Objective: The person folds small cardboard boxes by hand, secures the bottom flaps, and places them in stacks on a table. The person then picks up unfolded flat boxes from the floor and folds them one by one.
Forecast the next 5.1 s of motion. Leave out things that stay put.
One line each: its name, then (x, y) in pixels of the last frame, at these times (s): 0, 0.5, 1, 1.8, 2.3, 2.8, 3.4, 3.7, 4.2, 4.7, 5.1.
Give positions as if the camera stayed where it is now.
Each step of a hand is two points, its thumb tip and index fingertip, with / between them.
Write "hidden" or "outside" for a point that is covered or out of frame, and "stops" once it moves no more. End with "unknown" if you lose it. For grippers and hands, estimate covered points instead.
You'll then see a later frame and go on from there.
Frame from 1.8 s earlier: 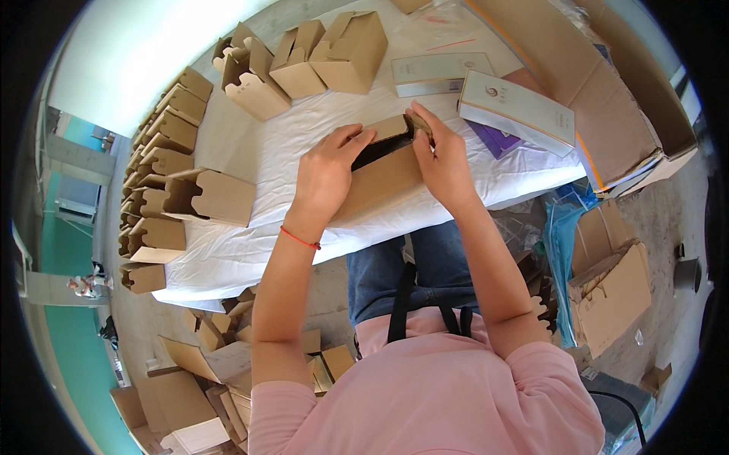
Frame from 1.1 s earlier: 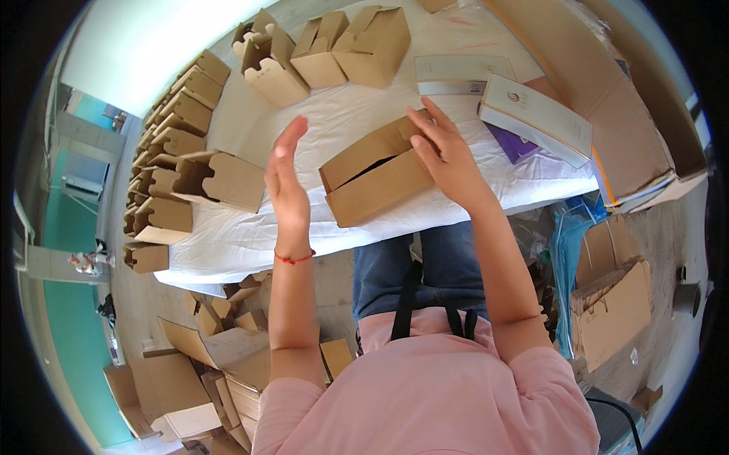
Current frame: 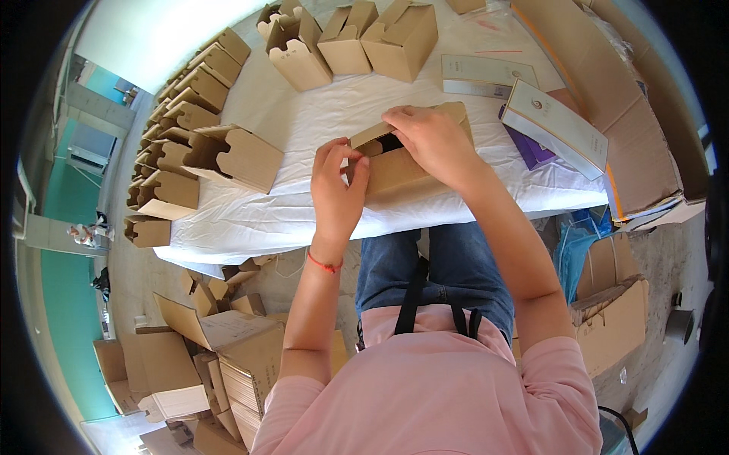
small brown cardboard box: (401, 162) (411, 162) (399, 162) (393, 170) (413, 161) (416, 181) (423, 155) (421, 155) stops
left hand: (371, 161)/(350, 145) (378, 145)/(361, 135) (346, 151)/(351, 138) (362, 157)/(360, 129) (347, 152)/(350, 129) (380, 164)/(379, 133) (407, 213)/(402, 193) (406, 210)/(401, 189) (360, 182)/(355, 164) (388, 169)/(348, 119) (393, 202)/(405, 133)
right hand: (402, 133)/(391, 121) (399, 135)/(395, 131) (402, 138)/(386, 132) (414, 135)/(404, 124) (461, 124)/(464, 100) (450, 197)/(456, 186) (470, 166)/(448, 159) (459, 163)/(450, 163) (450, 192)/(461, 183) (452, 154)/(460, 111) (455, 161)/(438, 137)

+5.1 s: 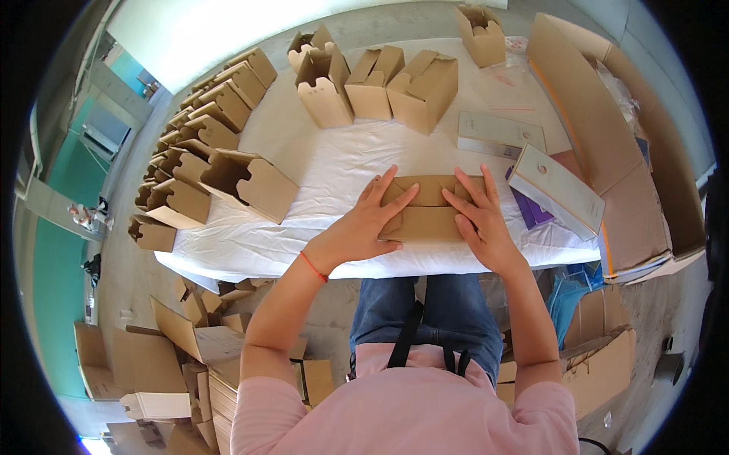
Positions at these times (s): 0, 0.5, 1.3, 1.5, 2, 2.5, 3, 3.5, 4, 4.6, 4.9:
left hand: (398, 250)/(418, 188) (409, 238)/(402, 177) (388, 214)/(397, 191) (382, 202)/(395, 183) (402, 213)/(403, 179) (394, 189)/(401, 174) (407, 205)/(416, 176) (425, 191)/(434, 175) (429, 205)/(444, 182) (369, 196)/(379, 169) (377, 210)/(387, 182)
right hand: (461, 218)/(448, 195) (458, 209)/(449, 182) (417, 252)/(419, 249) (410, 234)/(412, 224) (465, 190)/(473, 170) (462, 187)/(461, 180) (463, 192)/(477, 159) (485, 191)/(485, 168) (484, 190)/(486, 166) (457, 243)/(458, 183) (458, 227)/(455, 183)

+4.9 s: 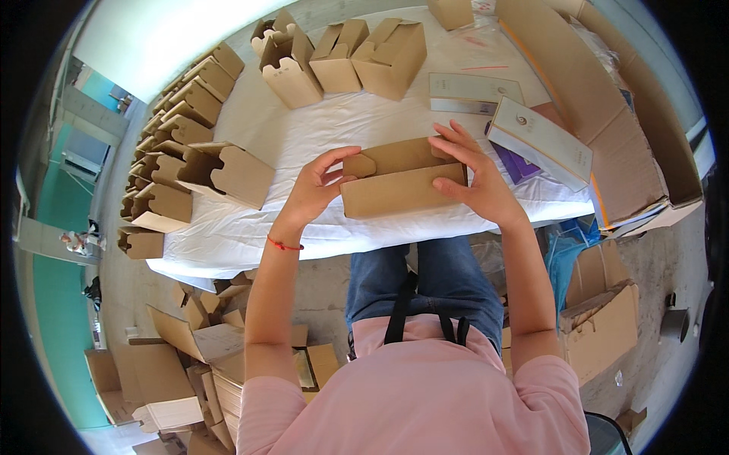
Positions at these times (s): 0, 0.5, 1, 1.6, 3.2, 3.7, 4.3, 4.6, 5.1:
small brown cardboard box: (402, 177) (395, 180) (408, 194) (402, 186) (400, 192) (404, 201) (405, 200) stops
left hand: (353, 180)/(360, 150) (366, 180)/(361, 151) (361, 172)/(362, 156) (351, 169)/(349, 153) (351, 175)/(315, 159) (393, 181)/(362, 138) (380, 182)/(371, 140) (382, 182)/(385, 153) (376, 176)/(358, 148)
right hand: (439, 187)/(430, 142) (431, 178)/(416, 162) (406, 178)/(391, 157) (383, 154)/(385, 149) (436, 199)/(437, 152) (396, 171)/(389, 128) (381, 135)/(389, 137) (383, 131)/(388, 134) (400, 136)/(390, 115)

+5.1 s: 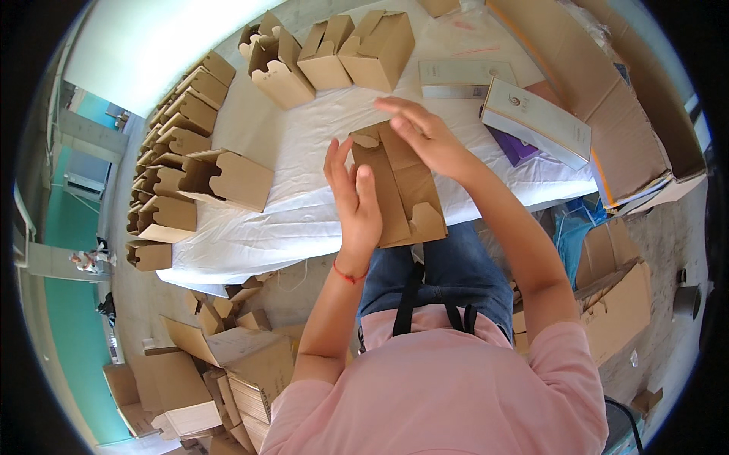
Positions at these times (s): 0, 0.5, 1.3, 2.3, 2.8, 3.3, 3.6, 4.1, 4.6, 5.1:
small brown cardboard box: (399, 185) (389, 166) outside (331, 25) stops
small brown cardboard box: (281, 72) (281, 72) (281, 72) (272, 116) (342, 147) (363, 159) (373, 158) (375, 167) (367, 169) (367, 160)
left hand: (369, 169)/(349, 142) (417, 224)/(358, 185) (349, 24)/(271, 16) (294, 139)/(289, 141) (331, 221)/(300, 203) (362, 193)/(348, 175) (345, 173)/(318, 157) (342, 175)/(329, 156) (319, 172)/(315, 153) (358, 147)/(332, 146)
right hand: (391, 127)/(380, 106) (425, 127)/(425, 120) (421, 161)/(417, 144) (421, 159)/(416, 147) (412, 127)/(416, 92) (421, 163)/(420, 151) (424, 156)/(430, 141) (416, 155)/(407, 124) (392, 145)/(390, 122) (385, 145)/(377, 133)

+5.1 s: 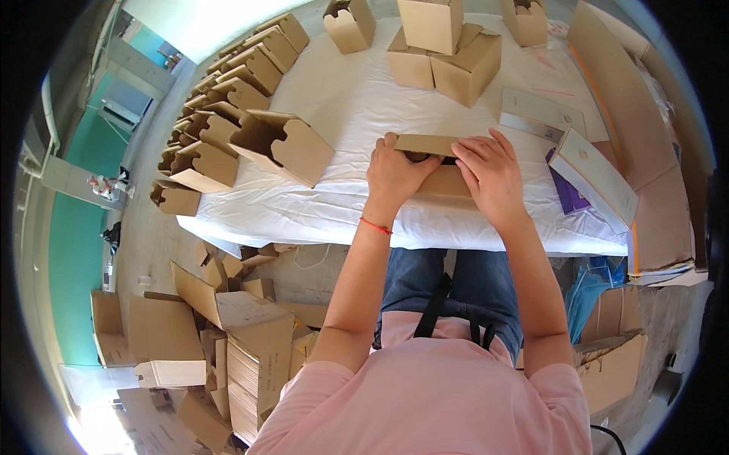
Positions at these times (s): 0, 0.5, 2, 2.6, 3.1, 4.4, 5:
small brown cardboard box: (440, 168) (442, 168) (459, 182) (460, 178) (464, 180) (446, 160) (368, 48)
left hand: (432, 152)/(405, 144) (404, 139)/(400, 139) (440, 182)/(422, 175) (437, 177)/(419, 176) (440, 175)/(443, 136) (404, 187)/(420, 124) (371, 60)/(335, 39)
right hand: (463, 160)/(459, 146) (466, 150)/(464, 143) (473, 190)/(470, 185) (496, 178)/(494, 175) (491, 194)/(486, 177) (506, 189)/(508, 173) (503, 200)/(498, 188)

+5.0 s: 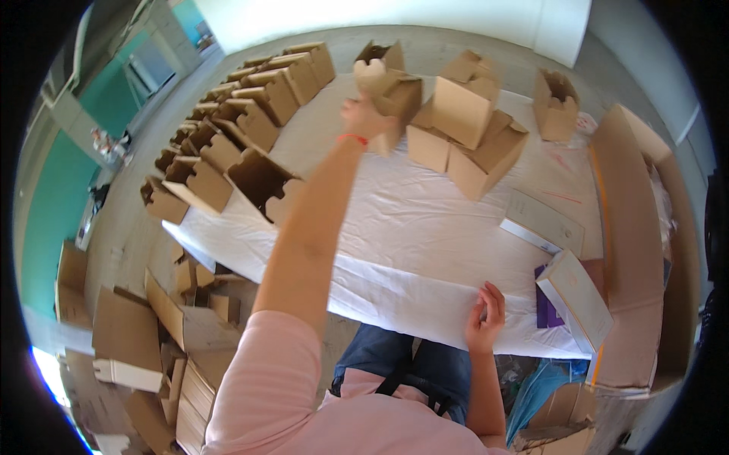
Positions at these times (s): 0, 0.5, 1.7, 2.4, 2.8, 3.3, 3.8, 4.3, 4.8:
small brown cardboard box: (264, 187) (277, 192) (292, 153) (288, 146) stops
small brown cardboard box: (378, 64) (378, 64) (378, 64) (382, 66) (356, 34) (408, 224) (424, 250) (436, 283) (441, 282)
left hand: (391, 125)/(361, 91) (256, 139)/(254, 133) (256, 156)/(261, 156) (386, 76)/(375, 62) (353, 52)/(344, 47) (363, 259)/(353, 254) (381, 281)/(360, 250) (385, 276)/(384, 267) (396, 263)/(399, 246)
right hand: (481, 301)/(480, 290) (484, 298)/(482, 287) (482, 296)/(481, 287) (467, 317)/(466, 307) (468, 313)/(466, 304) (476, 298)/(477, 288) (493, 285)/(511, 262) (485, 291)/(492, 284) (479, 288)/(510, 257)

